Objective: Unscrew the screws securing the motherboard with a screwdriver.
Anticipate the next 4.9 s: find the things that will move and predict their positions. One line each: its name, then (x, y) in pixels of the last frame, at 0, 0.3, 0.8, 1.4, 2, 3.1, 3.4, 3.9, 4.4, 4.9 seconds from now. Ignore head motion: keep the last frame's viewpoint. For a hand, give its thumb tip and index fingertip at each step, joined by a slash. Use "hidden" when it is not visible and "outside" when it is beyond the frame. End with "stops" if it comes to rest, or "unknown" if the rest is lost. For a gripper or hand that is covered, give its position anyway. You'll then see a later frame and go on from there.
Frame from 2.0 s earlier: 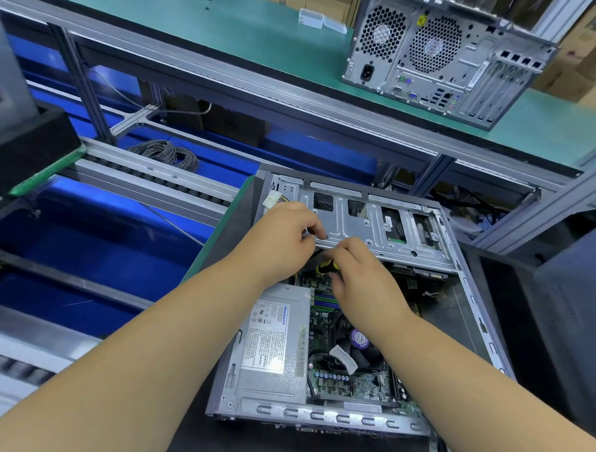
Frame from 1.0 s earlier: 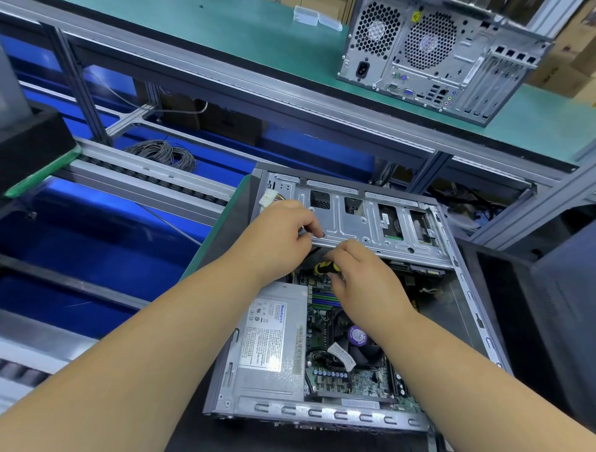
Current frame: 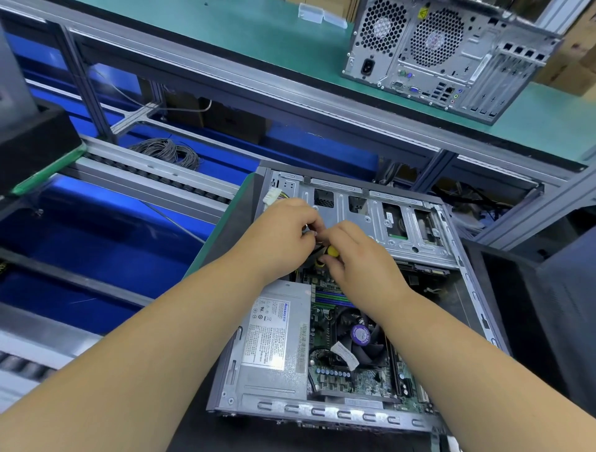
yellow and black screwdriver: (331, 252) (334, 259) (335, 262) (336, 258) hidden (365, 256) (439, 264) outside outside (552, 379)
left hand: (309, 230)/(324, 233) (309, 228)/(326, 232) (310, 229)/(327, 231) (308, 230)/(326, 232) (308, 229)/(327, 232) (312, 234)/(330, 232) (356, 276)/(352, 252) (486, 317)/(477, 323) (583, 399)/(582, 389) (569, 387)/(586, 387)
right hand: (326, 258)/(321, 241) (330, 262)/(326, 256) (328, 267)/(326, 260) (326, 262)/(327, 252) (331, 264)/(327, 261) (379, 256)/(375, 252) (465, 261)/(469, 260) outside outside (548, 390)/(547, 379)

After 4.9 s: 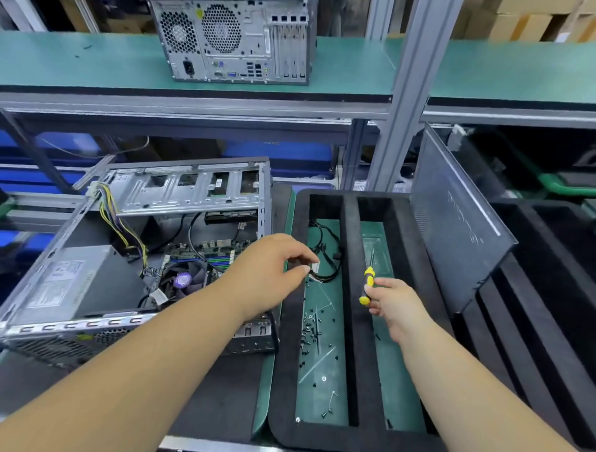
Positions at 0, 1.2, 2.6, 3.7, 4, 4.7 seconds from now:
yellow and black screwdriver: (369, 279) (289, 336) hidden hidden hidden hidden
green motherboard with CPU fan: (191, 280) (191, 280) (191, 291) (185, 285) (193, 273) (179, 277)
left hand: (306, 267)/(320, 264) (279, 287)/(266, 250) (143, 256)/(143, 259) (146, 286)/(154, 290) (151, 290)/(181, 291) (139, 306)/(114, 302)
right hand: (364, 289)/(367, 281) (288, 314)/(292, 302) (180, 308)/(188, 267) (172, 271)/(176, 259) (206, 296)/(188, 312) (180, 292)/(178, 246)

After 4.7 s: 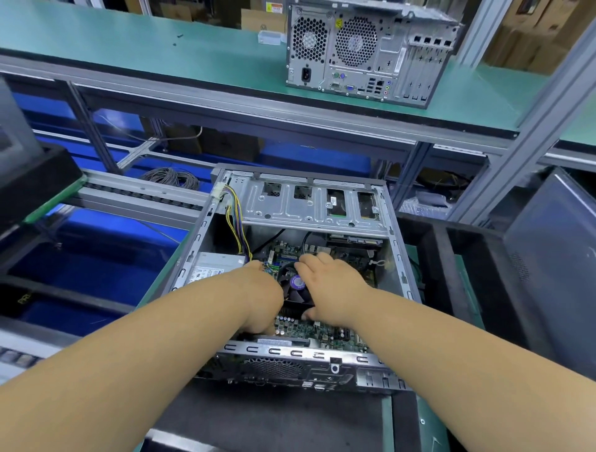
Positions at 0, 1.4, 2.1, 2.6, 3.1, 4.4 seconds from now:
black internal cable: hidden (323, 271) (319, 228) (341, 241) (356, 247) (340, 270)
left hand: (274, 326)/(253, 319) (315, 273)/(304, 267) (312, 227)/(310, 232) (294, 316)/(307, 261) (301, 308)/(310, 261) (309, 285)/(302, 251)
right hand: (301, 313)/(297, 262) (343, 291)/(323, 265) (326, 230)/(336, 238) (341, 253)/(348, 246) (369, 233)/(373, 238) (340, 328)/(345, 321)

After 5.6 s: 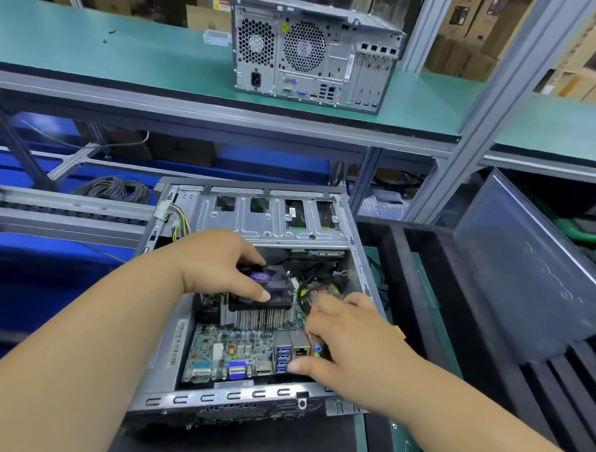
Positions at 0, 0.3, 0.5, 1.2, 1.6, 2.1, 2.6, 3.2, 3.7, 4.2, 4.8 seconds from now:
green motherboard with CPU fan: (277, 314) (280, 321) (282, 324) (285, 318) (288, 320) (280, 313) (265, 332) (273, 348) (300, 337) (278, 325) (266, 337)
black internal cable: (304, 298) (314, 319) (341, 332) (313, 289) (301, 279) hidden hidden hidden hidden (314, 311) hidden
left hand: (269, 295)/(268, 269) (272, 303)/(271, 267) (276, 304)/(271, 274) (268, 288)/(272, 262) (268, 290)/(271, 266) (274, 281)/(272, 261) (261, 284)/(248, 269) (254, 360)/(252, 337) (262, 339)/(253, 326) (218, 319)/(218, 312) (212, 302)/(214, 291)
right hand: (285, 363)/(320, 348) (340, 345)/(322, 324) (372, 333)/(344, 322) (346, 293)/(326, 306) (320, 294)/(303, 294) (289, 381)/(299, 319) (288, 355)/(302, 326) (284, 365)/(291, 313) (349, 320)/(341, 292) (335, 310)/(325, 310) (280, 261)/(282, 258)

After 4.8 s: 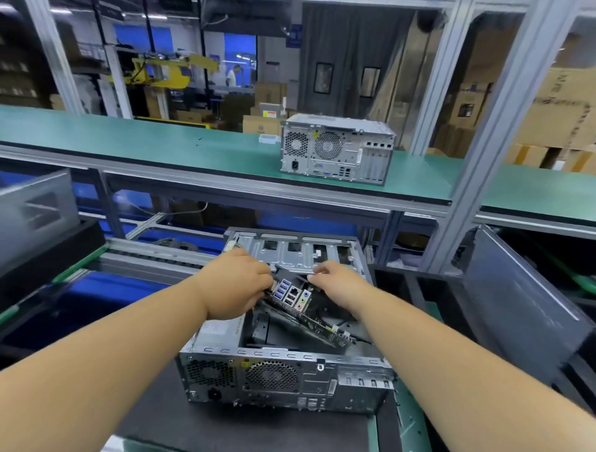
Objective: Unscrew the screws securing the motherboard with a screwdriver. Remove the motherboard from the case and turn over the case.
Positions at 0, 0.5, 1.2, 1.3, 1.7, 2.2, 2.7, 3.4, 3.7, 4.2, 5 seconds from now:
green motherboard with CPU fan: (298, 303) (297, 313) (298, 310) (297, 311) (295, 309) (299, 311) (296, 284) (272, 284) (346, 302) (499, 373) (501, 435)
left hand: (265, 291)/(266, 287) (265, 284)/(265, 283) (267, 275)/(268, 276) (268, 277)/(268, 277) (261, 278)/(270, 249) (269, 274)/(265, 279) (277, 226)/(242, 233) (179, 211)/(194, 233) (259, 291)/(261, 289) (407, 329)/(409, 335) (438, 371)/(451, 371)
right hand: (308, 272)/(309, 274) (279, 277)/(294, 295) (306, 277)/(304, 292) (307, 291)/(306, 296) (304, 291)/(304, 298) (287, 278)/(284, 292) (286, 247)/(287, 265) (261, 233)/(285, 213) (335, 278)/(342, 232) (493, 360)/(469, 296) (491, 436)/(463, 369)

